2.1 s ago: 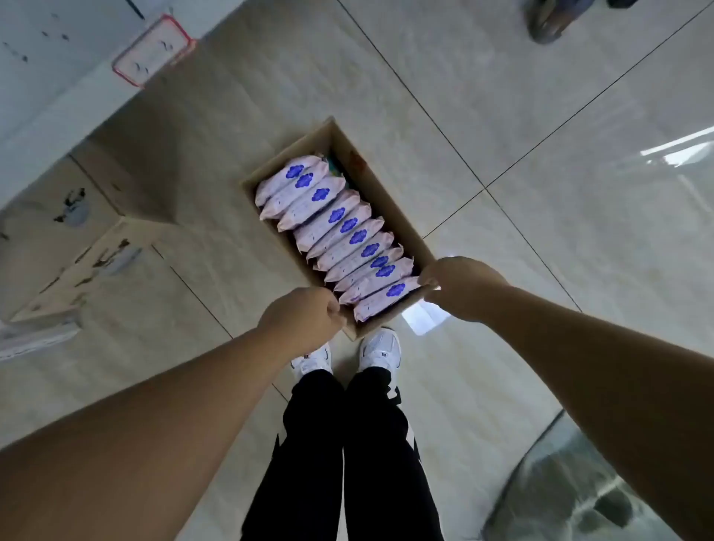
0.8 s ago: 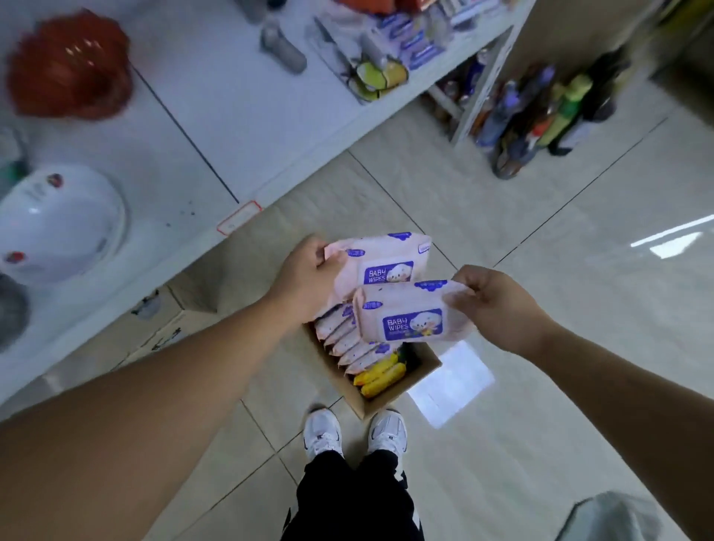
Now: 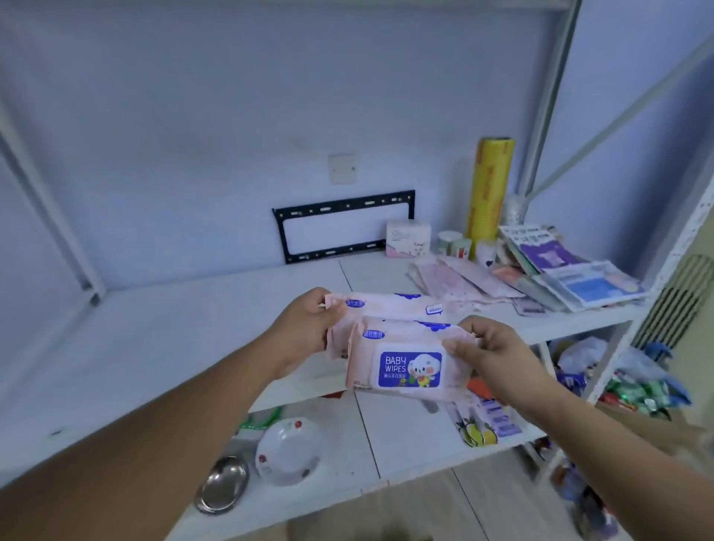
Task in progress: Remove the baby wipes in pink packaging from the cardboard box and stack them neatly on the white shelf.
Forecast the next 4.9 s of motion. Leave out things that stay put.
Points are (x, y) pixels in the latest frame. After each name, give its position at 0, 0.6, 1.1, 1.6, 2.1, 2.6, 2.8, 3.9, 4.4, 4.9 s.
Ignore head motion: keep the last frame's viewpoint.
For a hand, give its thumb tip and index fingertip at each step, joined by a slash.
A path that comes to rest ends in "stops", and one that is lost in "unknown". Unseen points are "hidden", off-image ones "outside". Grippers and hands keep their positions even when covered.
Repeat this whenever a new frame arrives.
pink baby wipes pack: (408, 360) (177, 341) (127, 319) (144, 292) (138, 280) stops
pink baby wipes pack: (383, 311) (157, 300) (122, 288) (141, 269) (139, 260) (143, 258) stops
left hand: (343, 304)/(343, 311) (128, 295)/(121, 303) (94, 288)/(97, 291) (117, 268)/(116, 271) (119, 264)/(120, 262) (122, 262)/(123, 266) (121, 264)/(120, 270) (121, 307)/(120, 301) (165, 382)/(170, 376) (344, 447)/(338, 445)
right hand: (448, 342)/(455, 354) (213, 321)/(222, 328) (160, 299)/(161, 304) (171, 279)/(174, 282) (160, 269)/(161, 273) (162, 265)/(163, 268) (162, 264)/(165, 267) (172, 297)/(184, 293) (208, 381)/(231, 383) (377, 486)/(394, 498)

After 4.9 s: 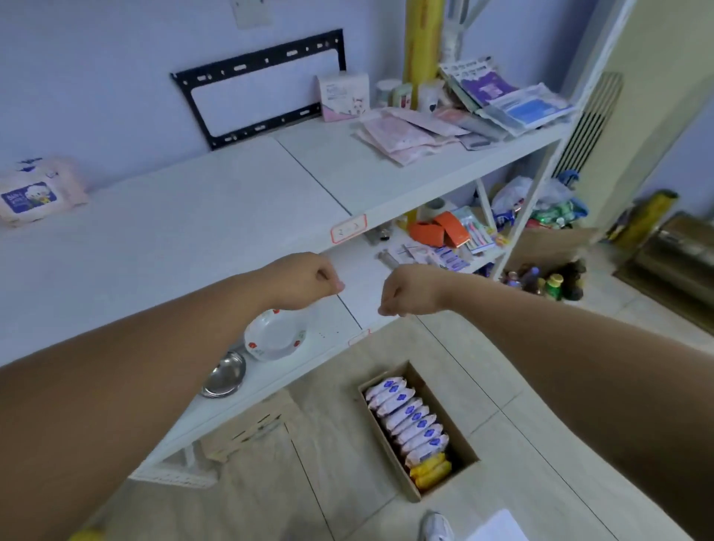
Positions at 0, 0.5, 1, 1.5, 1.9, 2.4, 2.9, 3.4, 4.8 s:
pink baby wipes pack: (427, 451) (427, 451) (427, 451) (427, 451) (428, 450) (431, 430) (445, 354) (471, 223) (35, 260)
pink baby wipes pack: (422, 438) (422, 438) (422, 438) (422, 438) (426, 437) (423, 412) (436, 329) (446, 188) (38, 220)
left hand: (346, 283)/(338, 287) (429, 376)/(420, 381) (422, 432)/(415, 434) (417, 453)/(413, 445) (412, 442)/(407, 444) (411, 408)/(410, 409) (421, 319)/(421, 324) (428, 170)/(428, 179) outside
right hand: (381, 308)/(397, 314) (487, 380)/(495, 380) (470, 434)/(477, 431) (446, 451)/(447, 435) (442, 440)/(445, 442) (446, 413)/(444, 414) (465, 338)/(473, 343) (497, 193)/(513, 203) (52, 217)/(69, 221)

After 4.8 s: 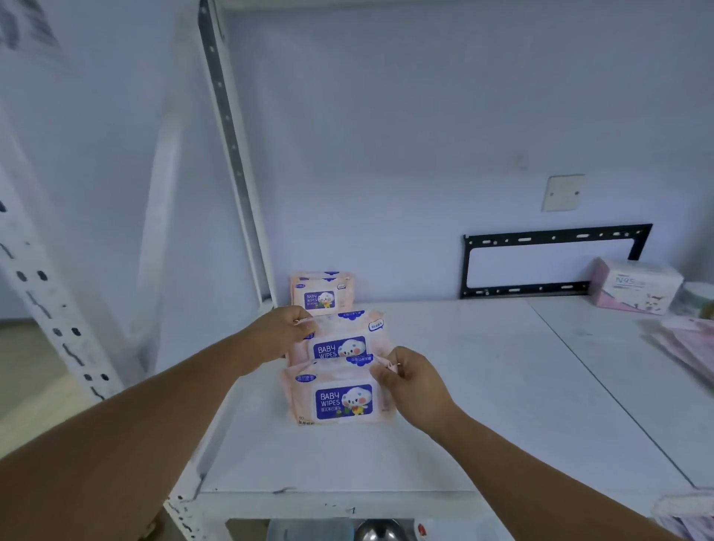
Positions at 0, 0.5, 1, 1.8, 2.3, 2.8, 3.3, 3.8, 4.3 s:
pink baby wipes pack: (339, 393) (327, 338) (318, 318) (319, 318) (321, 314) (321, 314) (321, 314) hidden hidden
pink baby wipes pack: (338, 339) (326, 310) (320, 300) (320, 296) (323, 289) (323, 289) (323, 289) hidden hidden
left hand: (315, 323)/(316, 327) (313, 289)/(312, 294) (307, 288)/(305, 294) (300, 288)/(295, 286) (314, 307)/(309, 308) (380, 409)/(373, 407) outside outside outside
right hand: (375, 363)/(390, 378) (350, 319)/(361, 325) (338, 301)/(338, 301) (342, 300)/(349, 305) (368, 319)/(376, 320) (439, 431)/(448, 436) outside outside outside

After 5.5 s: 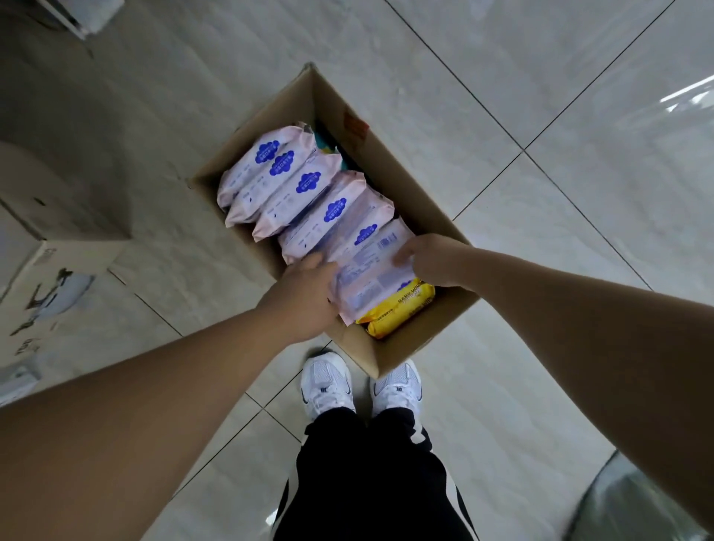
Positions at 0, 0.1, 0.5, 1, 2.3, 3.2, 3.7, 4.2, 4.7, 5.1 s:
pink baby wipes pack: (374, 271) (365, 264) (349, 260) (376, 270) hidden hidden hidden hidden hidden hidden
pink baby wipes pack: (357, 229) (357, 229) (335, 220) (339, 225) hidden hidden hidden hidden hidden hidden
left hand: (338, 303)/(337, 273) (329, 295)/(326, 262) (311, 258)/(308, 239) (284, 220)/(278, 233) unknown
right hand: (414, 263)/(395, 261) (407, 260)/(387, 246) (380, 239)/(380, 233) (407, 235)/(427, 241) unknown

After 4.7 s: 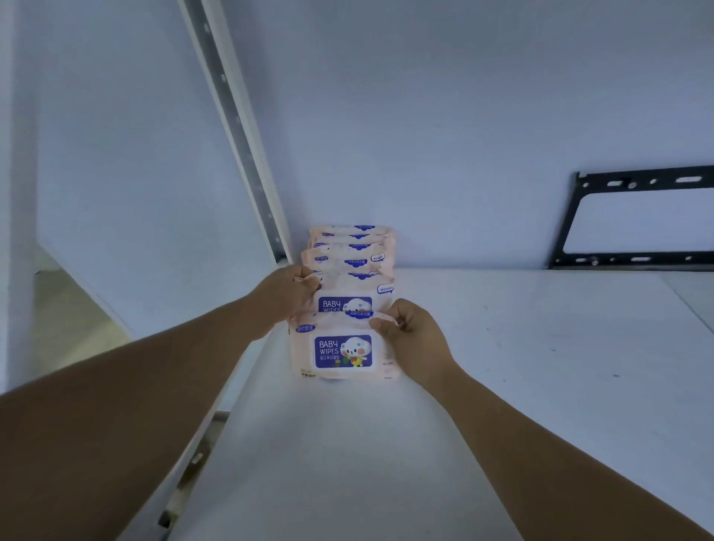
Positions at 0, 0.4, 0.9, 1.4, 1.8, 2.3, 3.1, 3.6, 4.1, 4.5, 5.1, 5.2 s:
pink baby wipes pack: (344, 345) (339, 333) (340, 325) (343, 323) (350, 307) stops
pink baby wipes pack: (345, 294) (349, 286) (348, 280) (347, 278) (344, 285) stops
left hand: (319, 274)/(319, 285) (324, 275)/(323, 277) (323, 271)/(315, 273) (310, 275)/(303, 272) (326, 312)/(322, 308) outside unknown
right hand: (375, 317)/(390, 330) (370, 304)/(375, 308) (367, 292)/(373, 295) (387, 295)/(402, 301) (435, 343)/(451, 345) outside unknown

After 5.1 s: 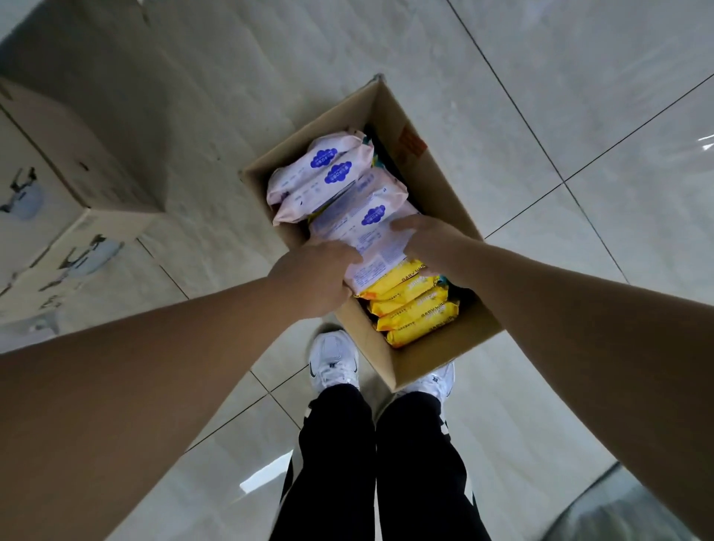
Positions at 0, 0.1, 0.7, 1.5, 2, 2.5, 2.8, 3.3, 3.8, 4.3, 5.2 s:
pink baby wipes pack: (382, 250) (377, 246) (351, 222) (361, 246) (514, 129) hidden hidden hidden hidden hidden hidden
pink baby wipes pack: (359, 212) (355, 211) (343, 189) (350, 186) outside hidden hidden hidden hidden hidden hidden
left hand: (345, 287)/(357, 258) (338, 278)/(348, 247) (320, 226)/(309, 189) (311, 184)/(303, 191) outside unknown
right hand: (414, 249)/(394, 228) (405, 243)/(391, 218) (372, 215)/(373, 175) (376, 243)/(372, 234) (590, 129)/(573, 114) unknown

